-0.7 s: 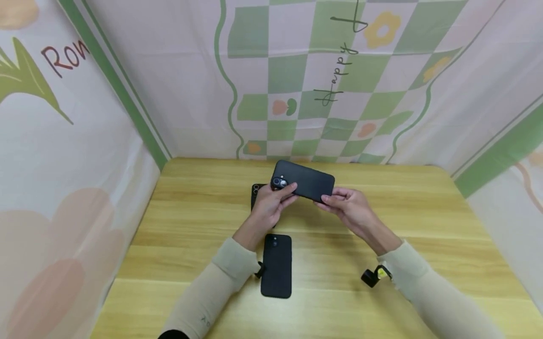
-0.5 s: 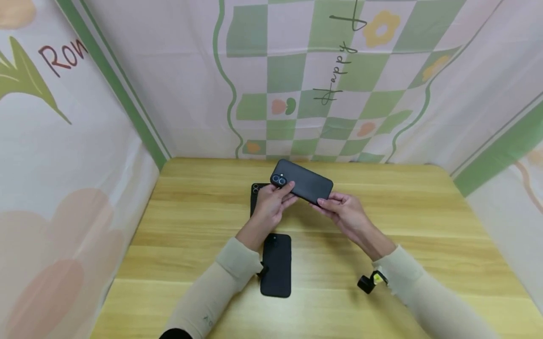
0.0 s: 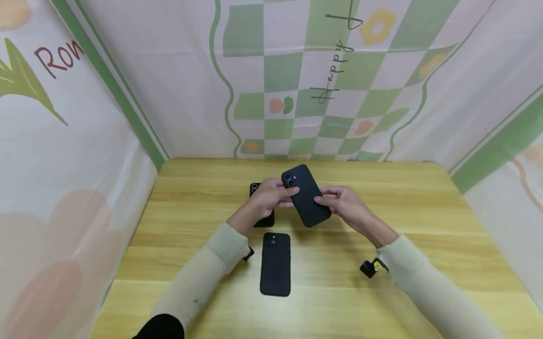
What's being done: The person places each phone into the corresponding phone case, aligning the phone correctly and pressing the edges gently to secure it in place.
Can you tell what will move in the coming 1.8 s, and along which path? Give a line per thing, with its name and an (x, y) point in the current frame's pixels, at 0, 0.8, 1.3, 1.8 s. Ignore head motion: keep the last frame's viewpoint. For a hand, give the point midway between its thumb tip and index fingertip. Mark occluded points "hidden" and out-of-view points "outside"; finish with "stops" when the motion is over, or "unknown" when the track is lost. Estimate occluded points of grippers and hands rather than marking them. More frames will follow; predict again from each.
dark phone in black case: (306, 195) (313, 208) (314, 211) (314, 213)
left hand: (309, 189) (319, 200) (317, 202) (317, 204)
right hand: (325, 196) (332, 208) stops

